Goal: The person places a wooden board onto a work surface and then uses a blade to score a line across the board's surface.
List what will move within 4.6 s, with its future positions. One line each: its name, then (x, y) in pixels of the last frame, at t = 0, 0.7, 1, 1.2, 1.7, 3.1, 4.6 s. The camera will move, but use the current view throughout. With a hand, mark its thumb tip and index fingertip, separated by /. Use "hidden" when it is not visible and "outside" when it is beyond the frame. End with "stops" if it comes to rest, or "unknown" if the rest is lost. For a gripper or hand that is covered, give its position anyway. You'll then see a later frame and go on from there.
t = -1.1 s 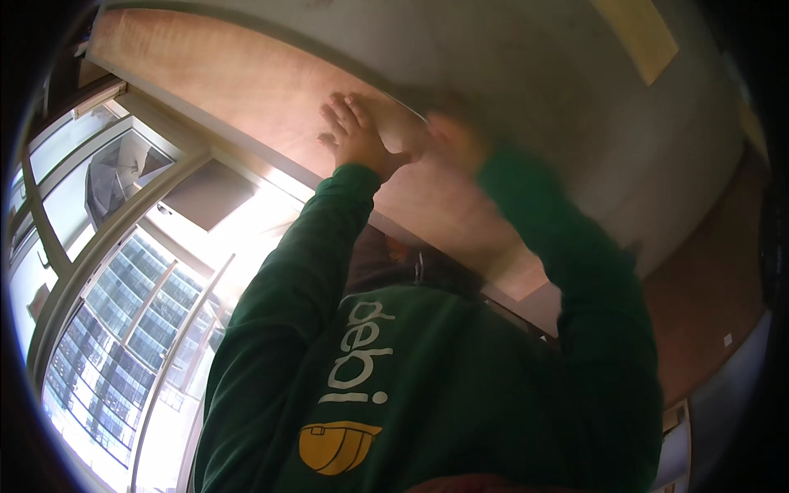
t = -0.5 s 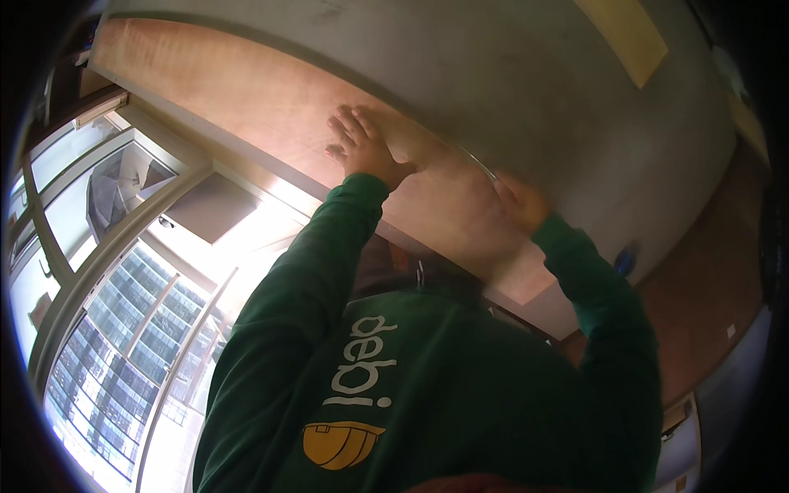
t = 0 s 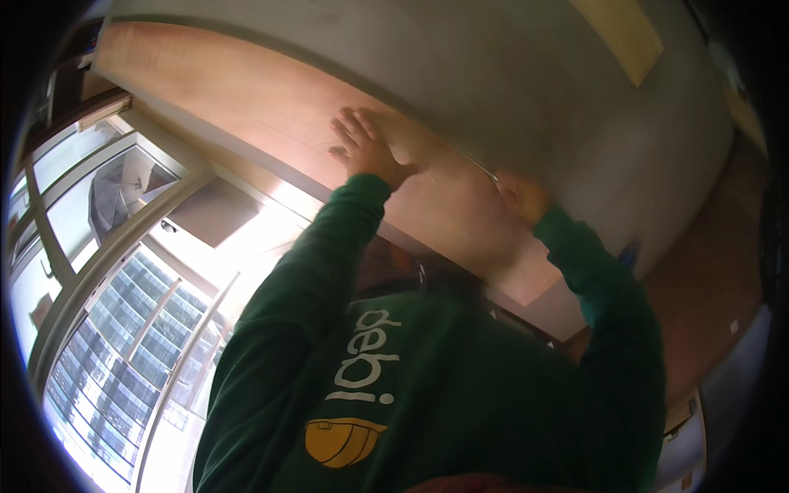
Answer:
utility knife with metal blade: (496, 179) (384, 97) (251, 27) (205, 21) (194, 23) (173, 22) (204, 23)
left hand: (420, 170)/(358, 111) (241, 78)/(193, 57) (232, 58)/(193, 39) (225, 59)/(186, 41) (224, 56)/(187, 39) (219, 61)/(183, 42) (228, 56)/(186, 36)
right hand: (503, 191)/(498, 175) (384, 109)/(388, 113) (249, 29)/(259, 26) (203, 20)/(211, 22) (196, 25)/(203, 28) (173, 25)/(186, 27) (208, 23)/(229, 32)

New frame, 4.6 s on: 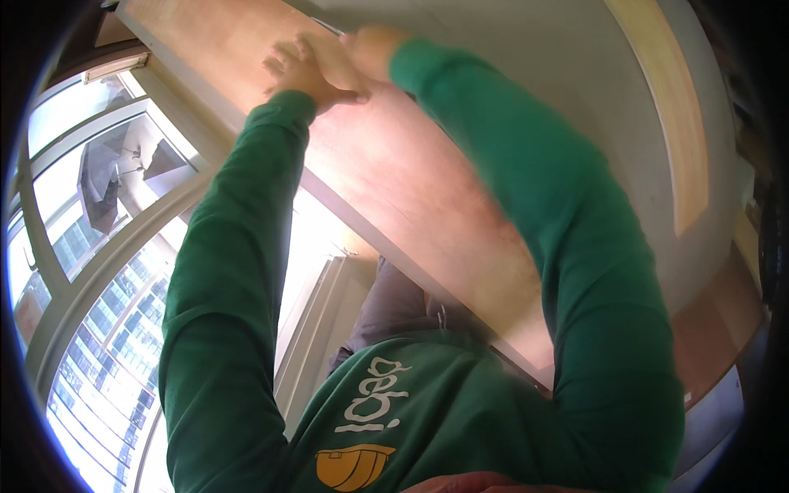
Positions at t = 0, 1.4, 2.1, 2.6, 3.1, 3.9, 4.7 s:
utility knife with metal blade: (339, 35) outside (484, 173) (454, 135) (497, 202) (455, 144) (470, 156)
left hand: (362, 100)/(297, 36) (354, 99)/(293, 37) (359, 99)/(297, 39) (436, 167)/(378, 87) stops
right hand: (351, 40)/(367, 63) outside/(286, 5) (493, 185)/(490, 176) (460, 147)/(460, 151) (501, 211)/(503, 213) (464, 156)/(462, 155) (476, 166)/(473, 170)

